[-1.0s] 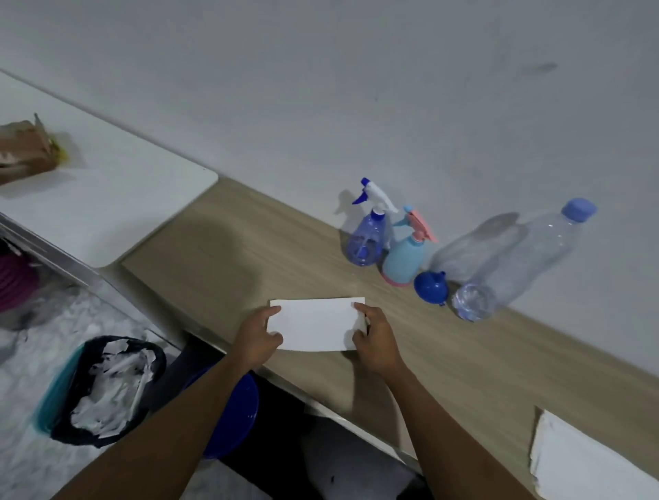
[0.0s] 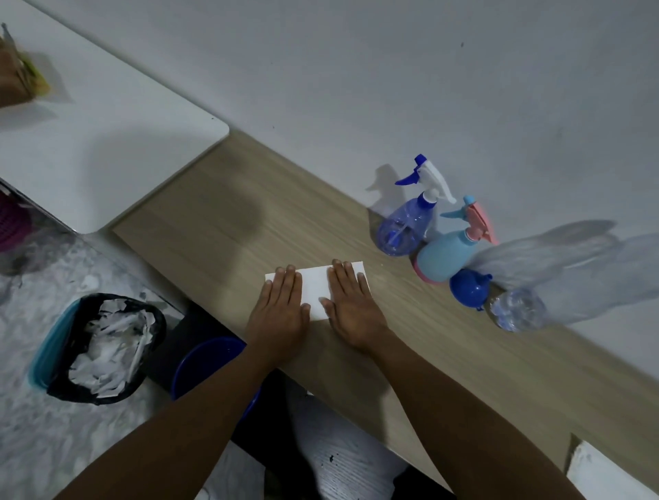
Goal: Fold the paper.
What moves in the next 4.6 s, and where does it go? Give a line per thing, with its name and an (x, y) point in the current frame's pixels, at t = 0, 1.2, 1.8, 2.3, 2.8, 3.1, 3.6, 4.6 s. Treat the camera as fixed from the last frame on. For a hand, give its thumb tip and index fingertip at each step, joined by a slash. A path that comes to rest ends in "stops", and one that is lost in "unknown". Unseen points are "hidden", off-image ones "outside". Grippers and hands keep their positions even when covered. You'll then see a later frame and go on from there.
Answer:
folded white paper towel: (316, 292) (453, 338) (502, 402) (486, 461) (421, 431) (384, 360) (357, 288) (380, 348)
left hand: (303, 304)/(292, 276) (449, 352)/(434, 313) (497, 416)/(483, 367) (464, 474)/(453, 425) (403, 447)/(399, 402) (376, 376)/(366, 331) (347, 297)/(338, 263) (342, 338)/(341, 331)
right hand: (325, 297)/(334, 267) (462, 352)/(471, 321) (507, 416)/(522, 386) (498, 484)/(510, 442) (431, 451)/(437, 414) (390, 375)/(400, 340) (361, 298)/(374, 267) (430, 364)/(425, 353)

